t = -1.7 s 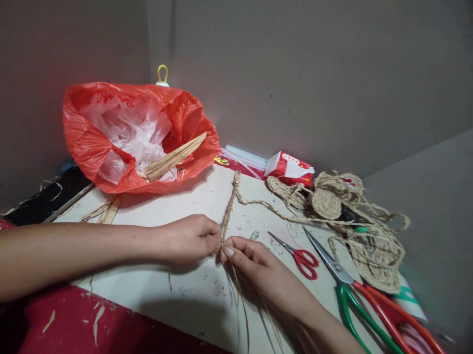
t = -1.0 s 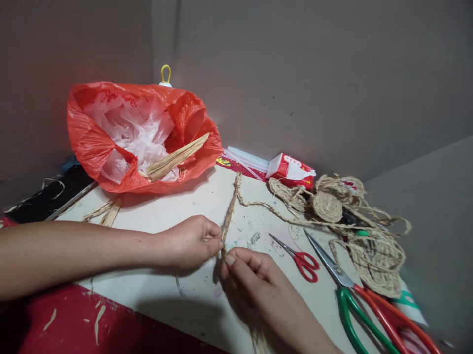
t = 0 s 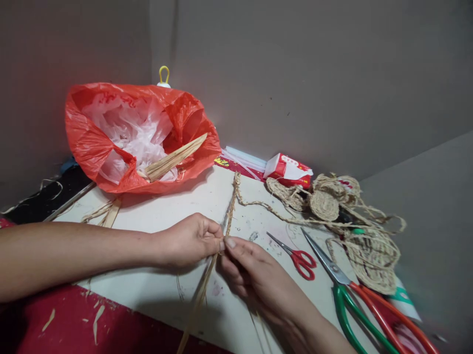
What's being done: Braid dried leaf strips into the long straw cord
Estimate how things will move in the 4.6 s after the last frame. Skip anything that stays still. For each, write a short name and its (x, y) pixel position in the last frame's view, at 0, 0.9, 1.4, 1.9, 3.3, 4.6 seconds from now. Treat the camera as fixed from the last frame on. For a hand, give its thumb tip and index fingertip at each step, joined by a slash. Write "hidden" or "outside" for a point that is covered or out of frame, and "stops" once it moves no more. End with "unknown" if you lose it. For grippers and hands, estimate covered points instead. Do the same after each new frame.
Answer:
long braided straw cord: (228, 218) (234, 213) (238, 217) hidden (249, 215) (236, 212)
wide dried leaf: (176, 157) (176, 157) (176, 157) (175, 146) (196, 241) (191, 307)
left hand: (233, 248)/(221, 257) (223, 241)/(213, 252) (177, 164)/(170, 175) (186, 143)/(181, 141) (194, 228)/(194, 230) (198, 250)/(193, 254)
right hand: (224, 237)/(226, 260) (225, 237)/(243, 268) (226, 235)/(237, 265) unknown

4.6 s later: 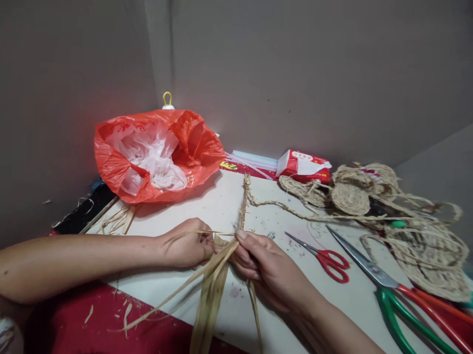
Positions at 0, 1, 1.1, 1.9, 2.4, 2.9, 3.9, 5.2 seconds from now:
long braided straw cord: (242, 211) (242, 212) (241, 211) (240, 210) (238, 212) (239, 215) (240, 214) (235, 217)
narrow dried leaf strip: hidden hidden hidden (193, 282) (192, 279) (187, 273) hidden hidden
right hand: (237, 230)/(251, 262) (232, 232)/(246, 263) (233, 232)/(247, 264) (235, 231)/(247, 263) (229, 235)/(243, 263) (230, 237)/(228, 261) (227, 245)/(242, 266) (227, 241)/(235, 263)

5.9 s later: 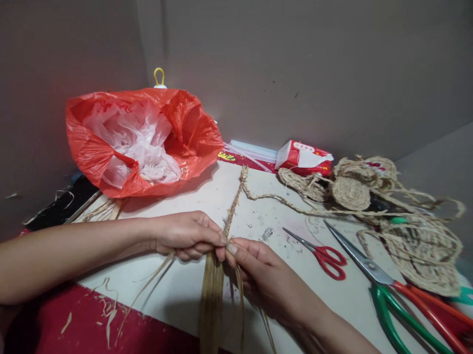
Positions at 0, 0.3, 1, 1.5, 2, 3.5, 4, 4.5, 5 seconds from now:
left hand: (229, 246)/(221, 256) (229, 244)/(220, 254) (233, 248)/(226, 268) (238, 248)/(229, 264) (237, 253)/(225, 264) (232, 247)/(229, 265) (231, 250)/(223, 264) (238, 252)/(223, 265) (238, 244)/(223, 259)
right hand: (222, 242)/(223, 263) (227, 245)/(226, 264) (219, 265)/(226, 281) (209, 314)/(219, 331) (224, 243)/(230, 275) (226, 244)/(230, 264) (226, 255)/(230, 275) (221, 265)/(229, 291) (227, 290)/(246, 310)

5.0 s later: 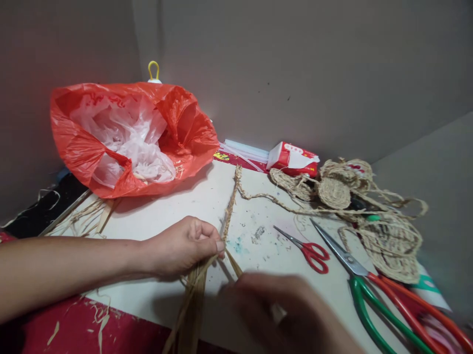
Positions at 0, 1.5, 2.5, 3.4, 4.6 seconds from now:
left hand: (234, 244)/(219, 259) (218, 249)/(223, 250) (225, 254)/(212, 266) (233, 259)/(219, 266) (200, 302)/(207, 296)
right hand: (224, 291)/(242, 309) (219, 250)/(223, 270) (220, 260)/(232, 283) (247, 281)/(264, 318) (216, 254)/(231, 287)

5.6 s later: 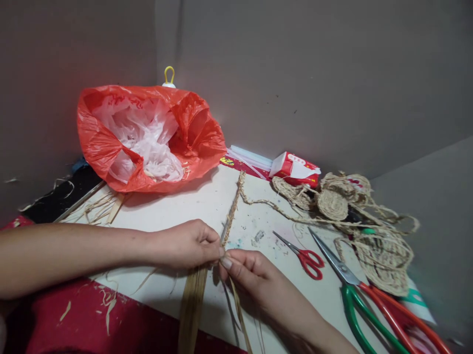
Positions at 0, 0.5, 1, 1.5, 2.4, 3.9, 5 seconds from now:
long braided straw cord: (231, 216) (229, 207) (215, 208) (219, 207) (238, 209) (236, 210) (242, 211)
wide dried leaf: (191, 309) (191, 309) (178, 325) (230, 327) (238, 333) (264, 327) (204, 306)
left hand: (226, 255)/(218, 270) (230, 233)/(218, 239) (217, 225)/(201, 218) (214, 233)/(201, 227) (227, 241)/(208, 240) (223, 235)/(220, 248) (231, 242)/(218, 249)
right hand: (220, 256)/(223, 282) (258, 245)/(245, 265) (196, 257)/(206, 264) (231, 242)/(236, 234) (243, 256)/(238, 247) (248, 263)/(252, 268) (220, 271)/(230, 256)

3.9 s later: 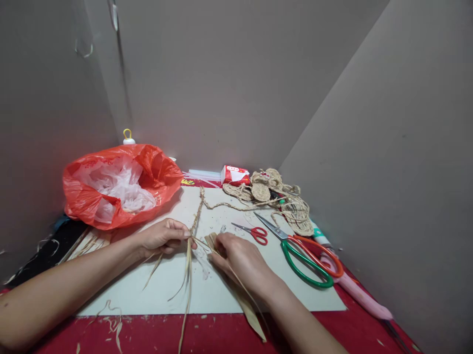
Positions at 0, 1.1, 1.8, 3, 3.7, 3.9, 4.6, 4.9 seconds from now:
wide dried leaf: (239, 292) (196, 293) (199, 291) (207, 300) stops
narrow dried leaf strip: hidden hidden hidden hidden (312, 240) (363, 259) (203, 250) (202, 246)
left hand: (193, 236)/(195, 246) (198, 237)/(194, 248) (196, 236)/(189, 244) (204, 243)/(199, 252) (198, 244)/(187, 252) (196, 244)/(186, 253) (197, 237)/(191, 248) (198, 235)/(194, 247)
right hand: (218, 252)/(222, 254) (196, 258)/(204, 250) (203, 244)/(204, 248) (206, 250)/(206, 255) (327, 199)/(335, 205) (369, 208)/(367, 205) (206, 253)/(207, 266) (202, 247)/(203, 252)

